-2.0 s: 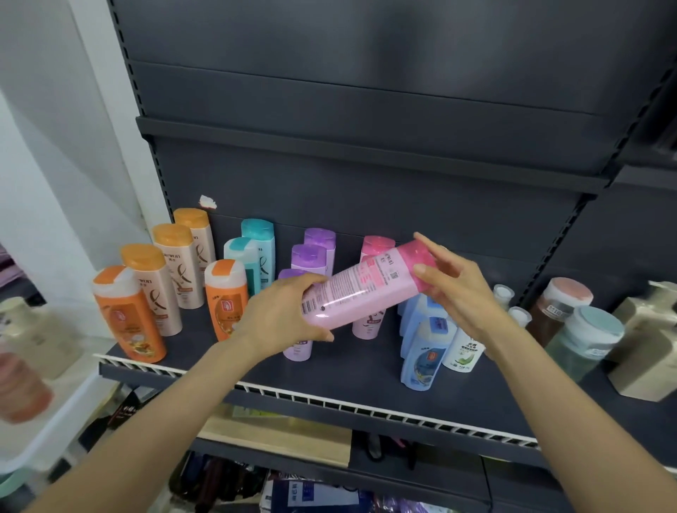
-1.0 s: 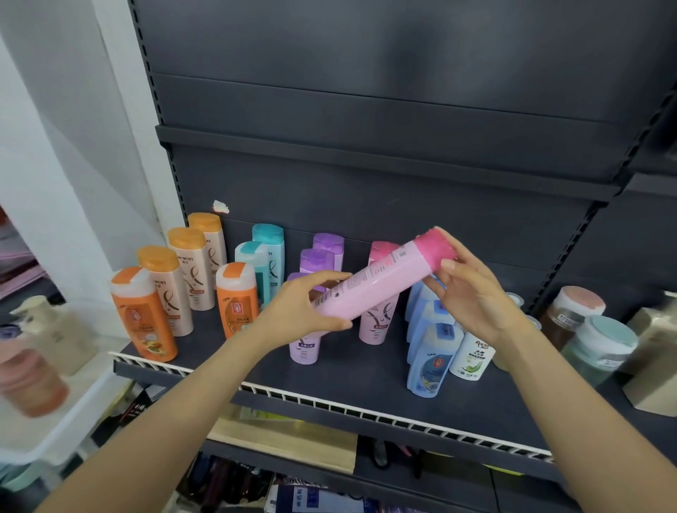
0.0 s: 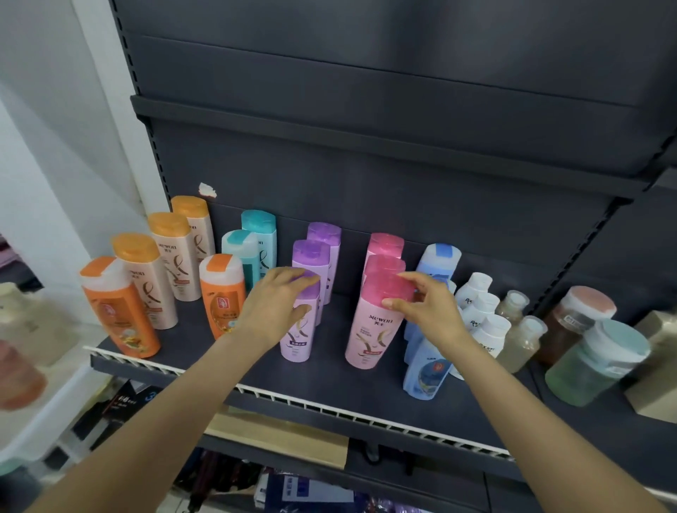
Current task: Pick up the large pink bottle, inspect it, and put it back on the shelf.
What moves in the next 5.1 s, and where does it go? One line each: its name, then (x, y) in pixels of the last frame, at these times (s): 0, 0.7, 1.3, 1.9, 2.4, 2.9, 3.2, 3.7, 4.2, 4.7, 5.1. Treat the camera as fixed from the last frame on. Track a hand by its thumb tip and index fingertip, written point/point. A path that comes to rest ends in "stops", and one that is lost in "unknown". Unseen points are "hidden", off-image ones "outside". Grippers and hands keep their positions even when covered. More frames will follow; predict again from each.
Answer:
pink shampoo bottle: (376, 323) (373, 339) stops
pink shampoo bottle: (382, 273) (382, 273) (382, 273) (379, 277) (383, 247) (406, 204) (409, 190) (398, 205) (402, 192) (408, 202) (409, 203)
left hand: (307, 301)/(316, 267) (306, 312)/(317, 272) (320, 258)/(327, 240) (318, 267)/(318, 242) (329, 255)/(330, 239) (374, 249)/(374, 220) (371, 229)/(361, 200) (356, 243)/(362, 204) (358, 229)/(346, 181) (352, 235)/(355, 205) (380, 262)/(369, 201)
right hand: (381, 302)/(390, 276) (373, 316)/(382, 297) (389, 270)/(395, 247) (374, 272)/(377, 250) (377, 226)/(385, 202) (432, 163)/(440, 142) (442, 146)/(447, 142) (442, 166)/(453, 149) (443, 179)/(441, 167) (458, 200)/(456, 162) (442, 175)/(448, 167)

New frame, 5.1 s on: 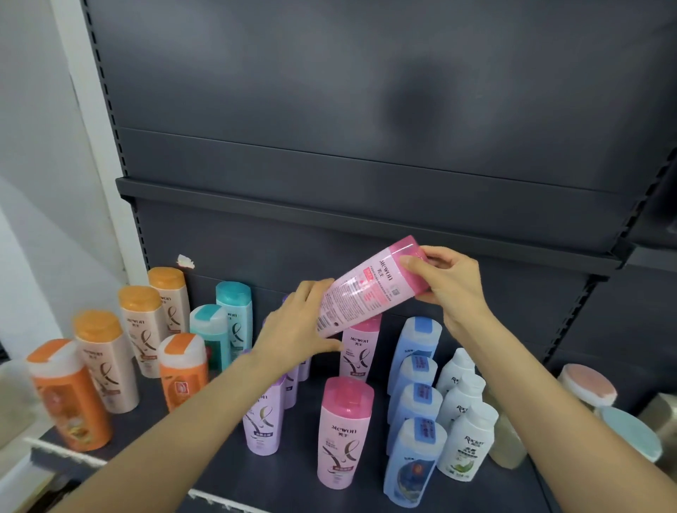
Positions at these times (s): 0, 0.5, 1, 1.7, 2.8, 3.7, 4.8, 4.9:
pink shampoo bottle: (370, 287) (369, 289) (349, 293) (352, 334) (355, 368) stops
pink shampoo bottle: (359, 349) (359, 349) (359, 349) (359, 349) (359, 349) (350, 310) (393, 276) (394, 275)
left hand: (345, 347)/(335, 280) (324, 323)/(332, 273) (318, 334)/(328, 291) (287, 340)/(292, 318) (287, 344)/(291, 320) (309, 312)/(311, 293) (349, 310)/(346, 271) (345, 309)/(338, 267)
right hand: (402, 259)/(409, 250) (401, 271)/(403, 250) (381, 297)/(383, 256) (355, 314)/(364, 290) (351, 363)/(362, 339) (351, 332)/(351, 308) (409, 249)/(418, 218) (418, 253)/(430, 227)

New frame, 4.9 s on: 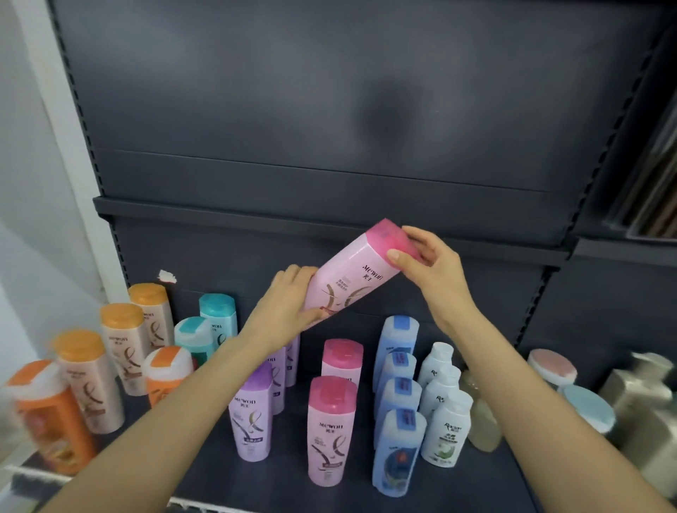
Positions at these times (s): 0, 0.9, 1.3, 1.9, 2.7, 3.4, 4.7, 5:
pink shampoo bottle: (358, 272) (351, 345) (327, 360) (317, 360) (337, 327) (335, 290) (338, 331) (338, 330)
left hand: (325, 310)/(317, 271) (315, 394)/(311, 324) (271, 393)/(262, 325) (269, 392)/(268, 317) (293, 353)/(294, 295) (308, 334)/(319, 291) (282, 323)/(285, 306) (283, 322)/(285, 306)
right hand: (388, 255)/(398, 230) (402, 306)/(398, 271) (387, 332)/(386, 296) (392, 343)/(389, 288) (384, 292)/(387, 297) (365, 264)/(368, 237) (334, 329)/(339, 311) (333, 330)/(339, 312)

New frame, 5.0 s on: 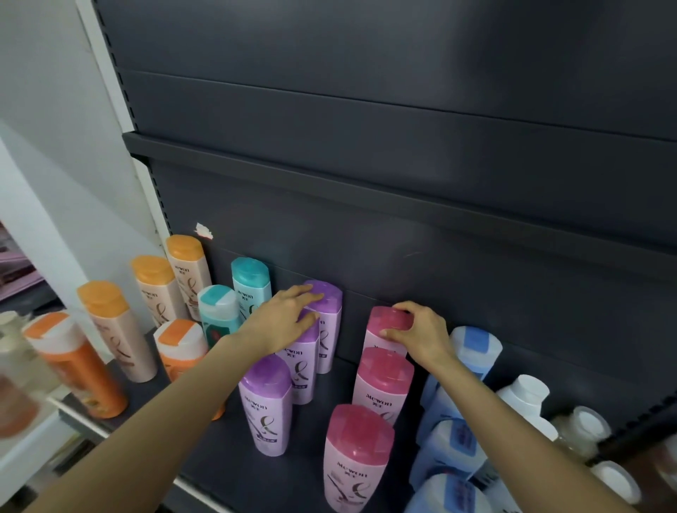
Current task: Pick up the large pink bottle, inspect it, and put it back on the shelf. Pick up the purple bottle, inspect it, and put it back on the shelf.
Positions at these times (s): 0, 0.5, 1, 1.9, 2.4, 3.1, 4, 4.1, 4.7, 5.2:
pink shampoo bottle: (385, 334) (358, 343) stops
purple shampoo bottle: (267, 406) (267, 406) (274, 401) (260, 389) (220, 393) (229, 396) (243, 380) (247, 371) (263, 382) (270, 404)
left hand: (316, 310)/(323, 289) (275, 312)/(283, 291) (180, 375)/(191, 317) (160, 468)/(195, 366) (104, 484)/(141, 397) (123, 440)/(145, 413) (154, 448)/(185, 362) (172, 442)/(191, 358) (189, 376)/(204, 339) (186, 369)/(202, 320)
right hand: (379, 331)/(391, 308) (338, 311)/(334, 297) (239, 392)/(259, 344) (260, 376)/(287, 372) (168, 412)/(232, 352) (211, 363)/(236, 370) (192, 433)/(223, 328) (199, 412)/(220, 313) (236, 360)/(259, 316) (244, 383)/(266, 341)

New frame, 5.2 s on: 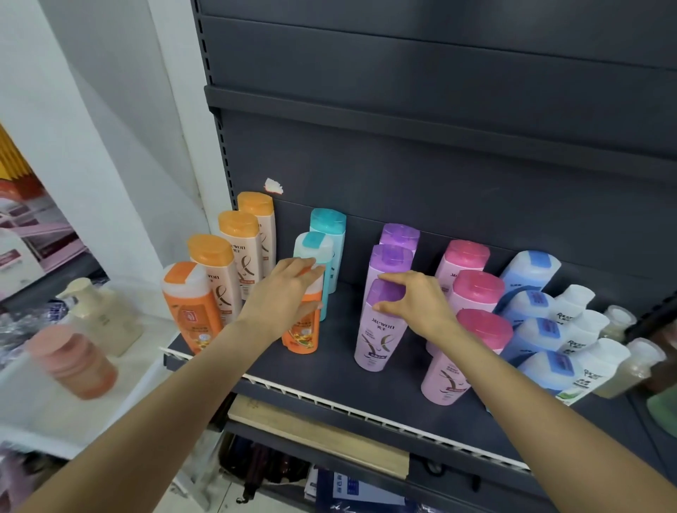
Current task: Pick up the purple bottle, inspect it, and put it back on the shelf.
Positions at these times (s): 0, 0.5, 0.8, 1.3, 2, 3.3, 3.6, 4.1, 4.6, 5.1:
purple shampoo bottle: (388, 267) (388, 267) (388, 267) (385, 271) (424, 214) (442, 202) (426, 195) (429, 196) (424, 206) (405, 210)
left hand: (321, 298)/(324, 257) (318, 302)/(323, 257) (322, 285)/(324, 251) (322, 258)/(320, 233) (374, 234)/(371, 206) (379, 258)/(377, 196) (367, 244)/(366, 174) (366, 239)/(373, 171) (374, 252)/(379, 190) (369, 263)/(380, 219)
right hand: (374, 304)/(379, 271) (371, 310)/(373, 276) (379, 273)/(384, 257) (385, 272)/(389, 242) (435, 181)/(448, 157) (484, 191)/(481, 170) (472, 193)/(475, 162) (482, 208)/(485, 154) (457, 205)/(472, 149) (438, 218)/(438, 171)

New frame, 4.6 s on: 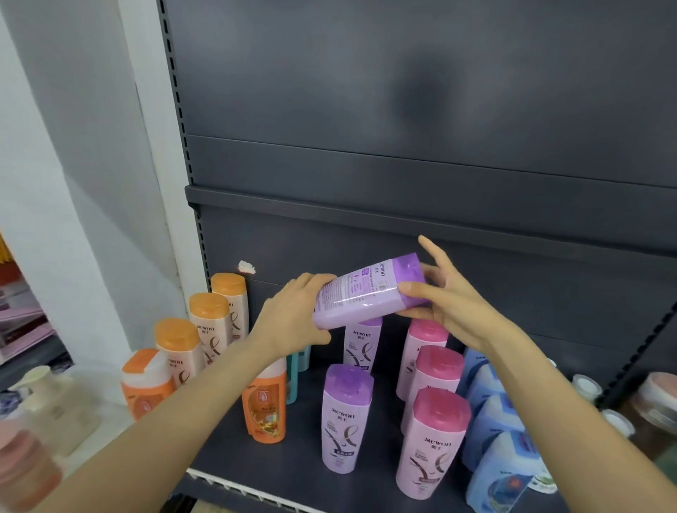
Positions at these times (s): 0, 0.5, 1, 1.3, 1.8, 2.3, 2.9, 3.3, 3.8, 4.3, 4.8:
purple shampoo bottle: (368, 292) (354, 296) (357, 320) (354, 343) (357, 353) stops
purple shampoo bottle: (361, 344) (361, 344) (361, 344) (361, 344) (361, 344) (361, 344) (376, 315) (389, 318) (401, 266) (379, 276) (376, 295)
left hand: (331, 333)/(334, 275) (328, 344)/(339, 300) (309, 318)/(310, 300) (289, 330)/(291, 309) (294, 332)/(297, 313) (296, 331)/(301, 311) (371, 317)/(366, 297) (378, 323)/(376, 299) (360, 264)/(352, 240) (314, 268)/(304, 234) (299, 289)/(286, 258)
right hand: (398, 290)/(409, 240) (384, 301)/(381, 259) (352, 308)/(374, 289) (349, 335)/(361, 308) (353, 351)/(364, 329) (350, 351)/(361, 329) (420, 333)/(418, 310) (420, 335)/(416, 310) (406, 285)/(397, 289) (426, 277)/(413, 285) (425, 313)/(425, 280)

